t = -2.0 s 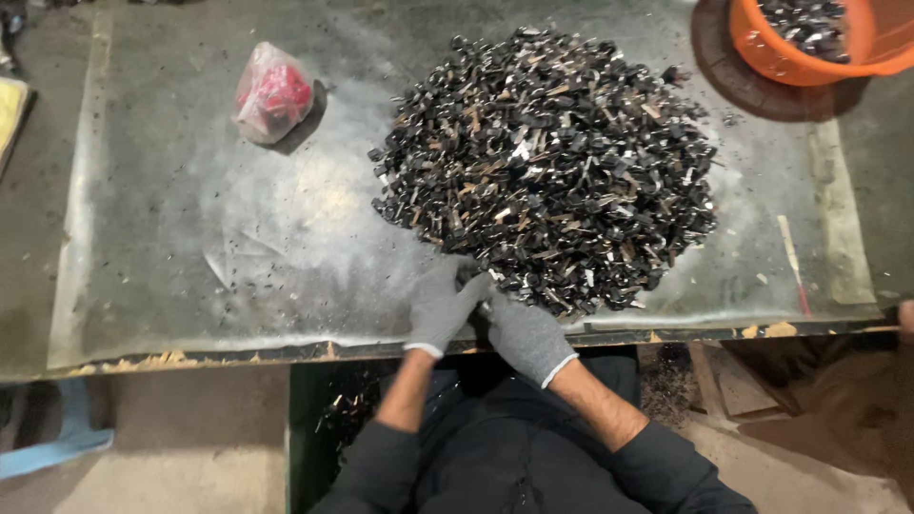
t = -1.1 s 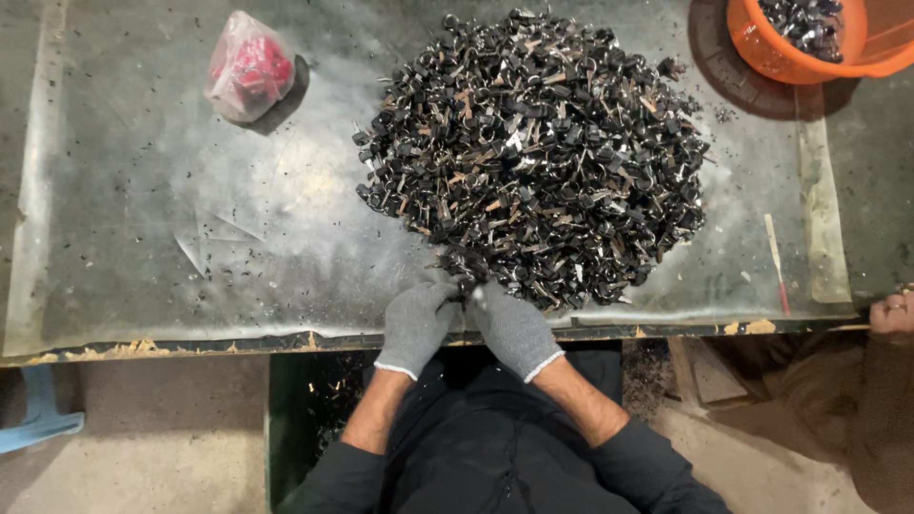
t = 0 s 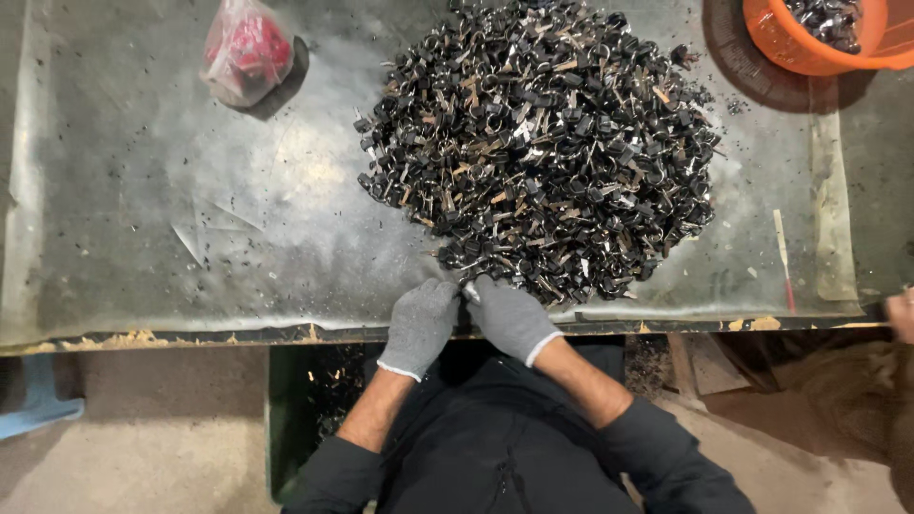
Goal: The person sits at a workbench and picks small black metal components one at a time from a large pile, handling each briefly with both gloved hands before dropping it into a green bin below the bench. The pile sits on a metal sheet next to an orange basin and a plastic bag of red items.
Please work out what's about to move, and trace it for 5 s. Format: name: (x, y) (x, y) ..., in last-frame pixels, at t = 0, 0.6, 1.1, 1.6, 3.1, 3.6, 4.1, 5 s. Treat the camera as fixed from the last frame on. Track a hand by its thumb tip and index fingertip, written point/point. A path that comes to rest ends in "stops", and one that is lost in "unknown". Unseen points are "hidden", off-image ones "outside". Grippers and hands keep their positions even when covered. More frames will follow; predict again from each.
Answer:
small silver metal hand tool: (471, 291) (475, 287) (479, 282) (481, 286) (492, 299) (499, 296) (505, 296) (500, 302)
left hand: (451, 300)/(453, 291) (446, 305)/(457, 281) (447, 311)/(438, 315) (449, 313)/(437, 316) (469, 311)/(461, 299) (474, 331)/(463, 320) (471, 341)/(464, 331) (471, 304)/(464, 293)

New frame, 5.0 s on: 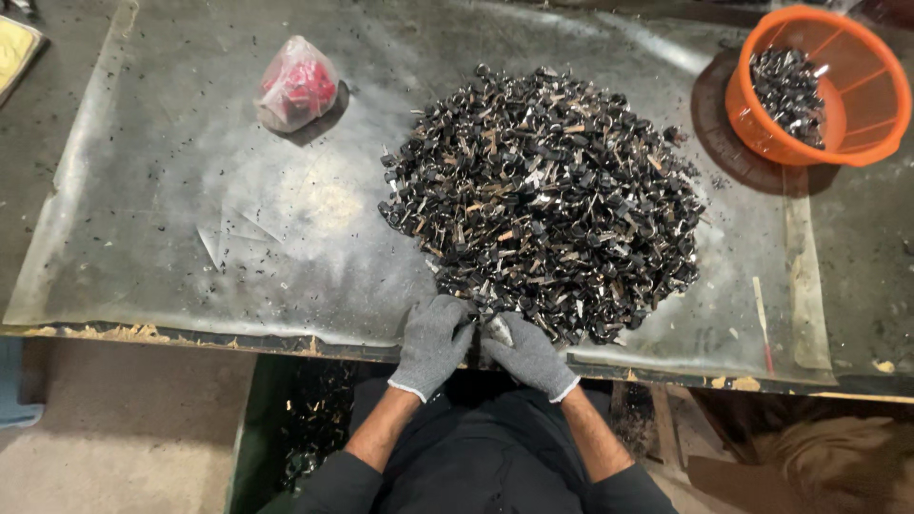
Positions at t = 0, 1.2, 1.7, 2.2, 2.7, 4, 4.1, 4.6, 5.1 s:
small silver metal hand tool: (498, 330) (502, 341) (503, 341) (516, 336) (510, 338) (509, 349) (500, 354) (489, 329) (482, 338)
left hand: (471, 329)/(466, 318) (482, 344)/(478, 314) (487, 351)/(486, 327) (492, 341)/(498, 336) (482, 347)/(479, 340) (483, 363)/(486, 342) (480, 364)/(482, 344) (470, 347)/(468, 332) (465, 334)/(470, 322)
right hand: (475, 338)/(483, 320) (481, 358)/(476, 316) (479, 360)/(473, 315) (490, 345)/(489, 323) (481, 346)/(492, 326) (497, 344)/(501, 310) (490, 354)/(490, 314) (482, 344)/(489, 314) (476, 350)/(488, 334)

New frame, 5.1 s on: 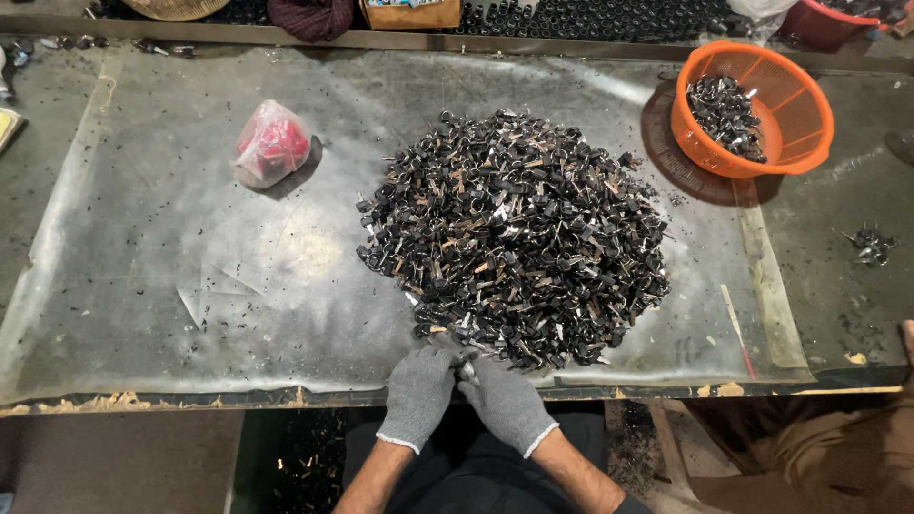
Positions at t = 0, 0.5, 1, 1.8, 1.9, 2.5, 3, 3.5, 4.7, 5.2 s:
right hand: (462, 384)/(473, 367) (463, 375)/(478, 359) (464, 367)/(472, 362) (476, 369)/(485, 353) (476, 369)/(483, 357) (468, 365)/(472, 356) (476, 368)/(476, 362) (463, 369)/(473, 360) stops

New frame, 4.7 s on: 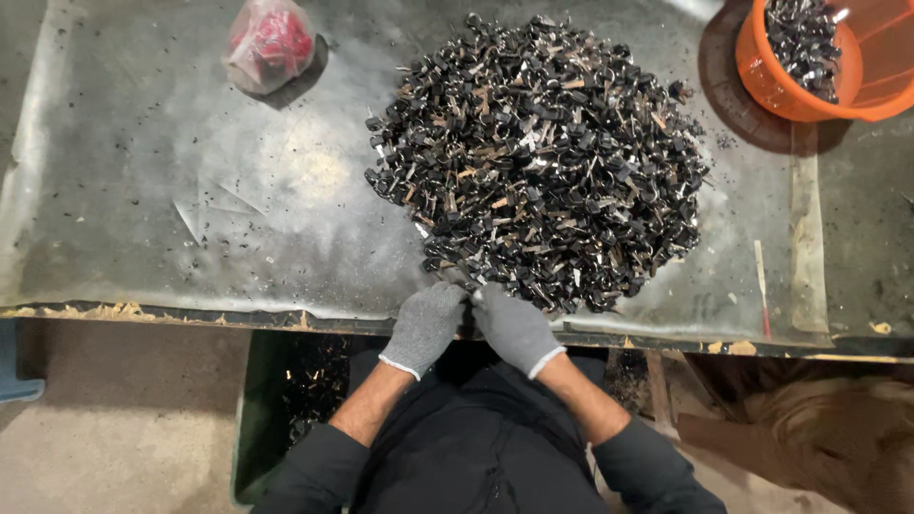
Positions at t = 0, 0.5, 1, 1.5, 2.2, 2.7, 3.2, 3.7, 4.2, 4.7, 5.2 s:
left hand: (459, 305)/(464, 294) (462, 305)/(461, 292) (450, 300)/(457, 275) (449, 299)/(465, 278) (454, 310)/(455, 298) (455, 303)/(449, 301) (450, 306)/(442, 302) (434, 297)/(425, 278) (438, 289)/(437, 269) (454, 302)/(445, 282) (444, 307)/(450, 294)
right hand: (478, 307)/(492, 295) (475, 310)/(486, 295) (470, 308)/(481, 302) (472, 304)/(479, 299) (470, 310)/(478, 300) (471, 309)/(482, 276) (473, 307)/(484, 291) (475, 307)/(484, 284) (482, 303)/(495, 291) (472, 321)/(477, 295) (470, 313)/(477, 281)

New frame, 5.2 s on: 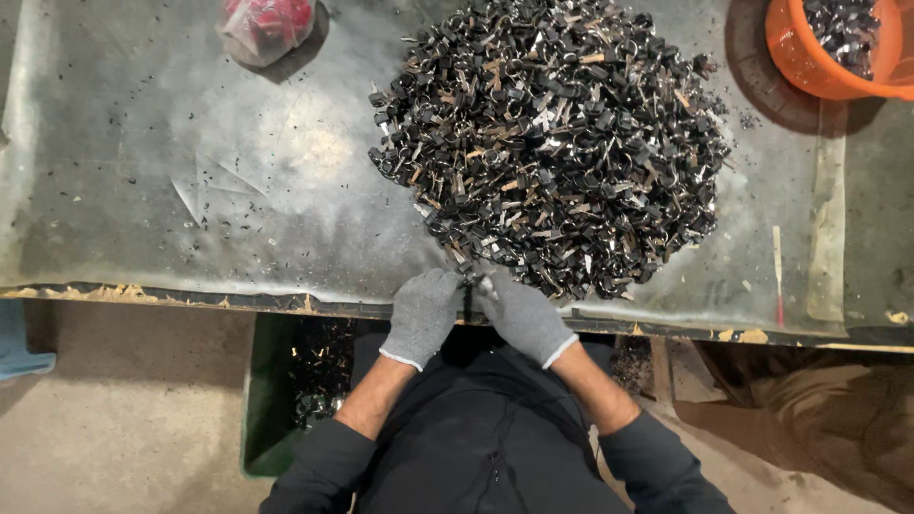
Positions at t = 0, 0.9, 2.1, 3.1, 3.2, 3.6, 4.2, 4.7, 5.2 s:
small silver metal hand tool: (486, 286) (478, 288) (479, 288) (485, 287) (481, 283) (479, 294) (475, 309) hidden hidden
left hand: (452, 294)/(458, 281) (456, 296)/(455, 277) (444, 261)/(443, 232) (462, 288)/(453, 264) (462, 286)/(461, 273) (456, 284)/(455, 278) stops
right hand: (478, 301)/(486, 268) (477, 298)/(489, 270) (473, 302)/(489, 285) (478, 302)/(492, 284) (473, 299)/(488, 282) (490, 288)/(489, 274) (481, 307)/(480, 286) (479, 296)/(486, 260) (480, 295)/(486, 259)

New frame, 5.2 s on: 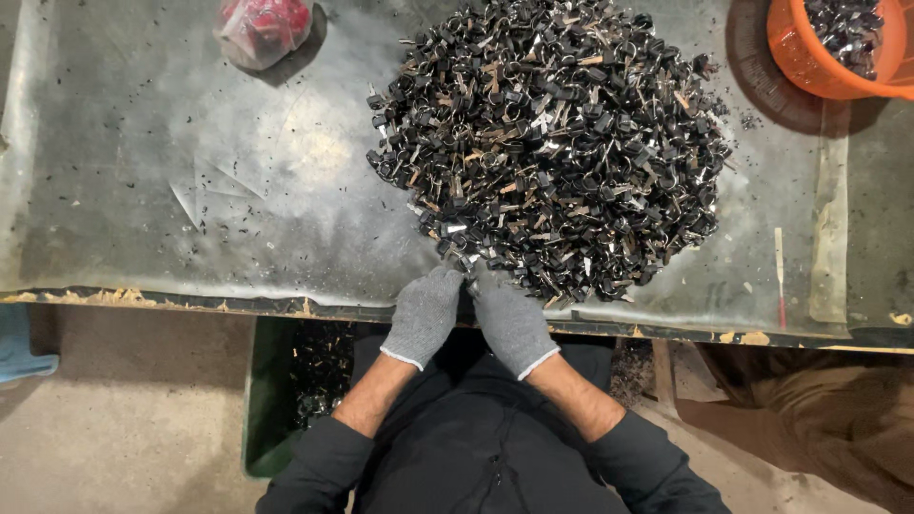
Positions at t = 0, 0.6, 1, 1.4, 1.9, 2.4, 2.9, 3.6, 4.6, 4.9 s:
small silver metal hand tool: hidden (475, 283) (476, 280) (477, 277) (469, 295) (481, 290) (495, 290) (479, 281) (482, 290) (468, 291)
left hand: (452, 291)/(458, 279) (455, 291)/(458, 281) (448, 289)/(452, 263) (449, 292)/(453, 268) (456, 301)/(452, 299) (465, 311)/(454, 303) (464, 286)/(455, 266) (451, 285)/(459, 271) (454, 290)/(449, 285) (455, 298)/(450, 295)
right hand: (479, 300)/(485, 263) (476, 298)/(485, 285) (486, 302)/(488, 273) (469, 297)/(478, 276) (476, 305)/(483, 290) (480, 307)/(486, 263) (483, 304)/(497, 290) (479, 289)/(492, 284) (478, 301)/(488, 285) (471, 300)/(478, 268)

